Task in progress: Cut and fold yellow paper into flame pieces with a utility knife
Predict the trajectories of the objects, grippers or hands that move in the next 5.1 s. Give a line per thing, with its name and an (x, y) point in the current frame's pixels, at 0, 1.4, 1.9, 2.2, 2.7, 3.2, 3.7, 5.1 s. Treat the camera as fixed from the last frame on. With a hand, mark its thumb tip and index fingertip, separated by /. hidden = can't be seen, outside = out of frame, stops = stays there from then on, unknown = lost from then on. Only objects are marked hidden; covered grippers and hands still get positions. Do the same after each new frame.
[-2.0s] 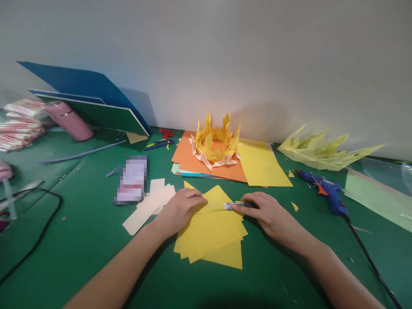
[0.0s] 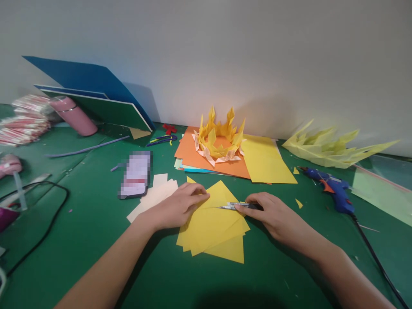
yellow and black utility knife: (247, 206) (242, 209) (241, 211) (235, 211) (228, 210) (224, 211) (221, 210) (264, 183)
left hand: (197, 202)/(213, 200) (195, 203)/(212, 199) (194, 202)/(213, 200) (188, 205)/(212, 200) (198, 199)/(213, 201) (194, 200)/(213, 202) (192, 199)/(211, 201) (205, 207)/(211, 194)
right hand: (256, 210)/(234, 208) (249, 215)/(229, 209) (244, 217)/(223, 210) (241, 216)/(218, 209) (236, 214)/(214, 211) (238, 213)/(213, 211) (230, 213)/(211, 211) (239, 199)/(228, 190)

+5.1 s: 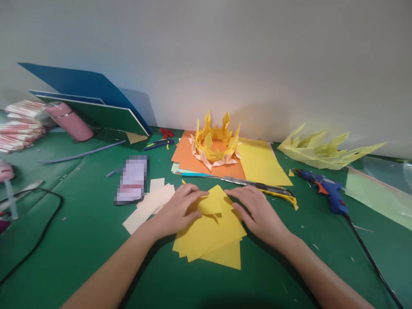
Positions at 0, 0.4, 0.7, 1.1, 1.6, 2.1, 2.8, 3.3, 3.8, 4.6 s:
folded yellow paper triangle: (210, 205) (208, 207) (210, 210) (202, 202) (215, 192) (242, 175) stops
yellow paper strip: (203, 212) (203, 207) (196, 196) (167, 195) (169, 193) (160, 203) stops
yellow paper sheet: (210, 232) (210, 232) (210, 232) (210, 232) (210, 232) (210, 232) (212, 216) (209, 205) (205, 202) (213, 192)
left hand: (203, 211)/(208, 198) (198, 205)/(207, 207) (196, 204)/(197, 183) (165, 203)/(169, 181) (171, 206)/(164, 203) (211, 226)/(203, 197) (202, 208)/(203, 207) (194, 193)/(187, 182) (196, 194)/(182, 178) (207, 201)/(193, 187)
right hand: (236, 203)/(225, 193) (217, 218)/(214, 205) (225, 202)/(223, 204) (212, 221)/(205, 210) (242, 199)/(231, 200) (248, 196)/(235, 192) (227, 208)/(220, 186) (233, 197)/(234, 196) (229, 206)/(220, 193) (215, 204)/(219, 185)

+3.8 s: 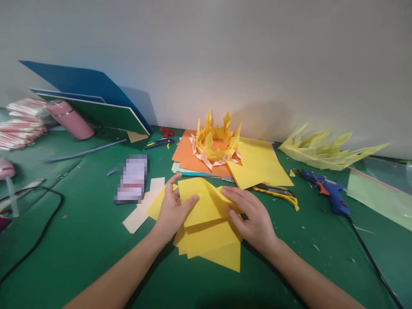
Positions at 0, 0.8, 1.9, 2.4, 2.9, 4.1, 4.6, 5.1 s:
yellow paper sheet: (205, 202) (214, 191) (216, 201) (215, 199) (210, 196) (203, 190) (203, 190) (200, 190)
left hand: (196, 193)/(182, 178) (207, 201)/(194, 186) (210, 205)/(201, 208) (211, 205)/(200, 209) (205, 199)/(194, 205) (198, 191)/(191, 195) (197, 190)/(190, 194) (195, 188)/(187, 195)
right hand: (229, 205)/(220, 193) (215, 204)/(219, 185) (210, 206)/(203, 203) (210, 206)/(204, 204) (206, 215)/(201, 213) (202, 218)/(215, 225) (203, 220)/(216, 226) (201, 225)/(211, 232)

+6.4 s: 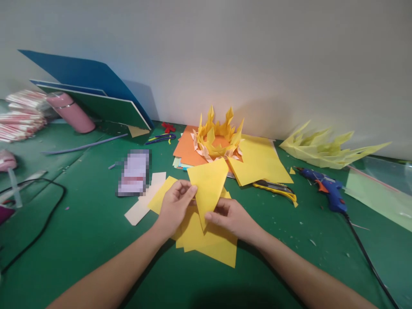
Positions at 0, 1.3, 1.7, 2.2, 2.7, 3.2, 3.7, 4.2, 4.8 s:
yellow paper sheet: (208, 185) (216, 192) (212, 192) (207, 195) (209, 193) (207, 194) (207, 193) (206, 200) (207, 201)
left hand: (201, 186)/(193, 190) (209, 198)/(201, 198) (200, 195)/(200, 195) (194, 197)/(200, 199) (196, 199)/(201, 202) (196, 201)/(199, 207) (204, 223)/(199, 203) (202, 227)/(199, 203) (200, 226)/(201, 188)
right hand: (203, 215)/(201, 212) (211, 201)/(203, 198) (213, 197)/(210, 188) (214, 208)/(208, 205) (207, 210)/(198, 212) (207, 211)/(198, 211) (202, 216)/(201, 215) (222, 196)/(222, 200) (224, 188)/(218, 177)

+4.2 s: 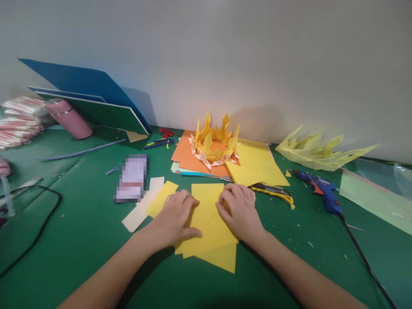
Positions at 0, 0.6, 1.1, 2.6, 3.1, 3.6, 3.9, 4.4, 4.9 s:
left hand: (201, 232)/(198, 208) (199, 232)/(199, 193) (201, 226)/(194, 180) (193, 204)/(205, 203) (192, 196)/(201, 199) (201, 206)/(200, 206) (199, 206)/(203, 204) (201, 204)/(205, 207) (200, 203)/(206, 208)
right hand: (220, 201)/(221, 205) (223, 193)/(217, 181) (223, 195)/(215, 185) (221, 221)/(213, 222) (217, 211)/(215, 217) (211, 203)/(213, 208) (210, 203)/(213, 207) (211, 202)/(211, 202) (212, 201)/(207, 202)

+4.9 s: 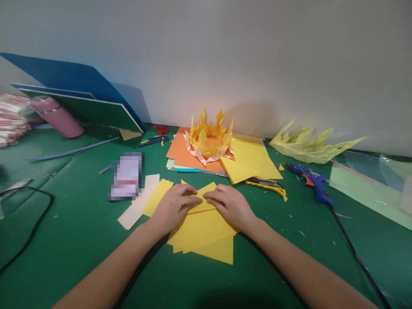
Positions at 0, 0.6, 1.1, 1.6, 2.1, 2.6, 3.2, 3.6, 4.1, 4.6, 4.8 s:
left hand: (196, 199)/(202, 203) (196, 200)/(203, 202) (197, 200)/(202, 203) (194, 199)/(199, 206) (197, 201)/(202, 202) (198, 200)/(202, 202) (196, 202)/(202, 203) (193, 201)/(201, 205) (195, 202)/(202, 202) (200, 209)/(202, 199) (198, 208)/(204, 196)
right hand: (207, 197)/(203, 198) (218, 209)/(209, 209) (210, 215)/(200, 212) (202, 219)/(188, 216) (215, 209)/(203, 206) (216, 209)/(204, 207) (212, 213)/(199, 211) (202, 219)/(188, 215) (231, 212)/(217, 212) (258, 192)/(251, 189) (257, 188)/(254, 185)

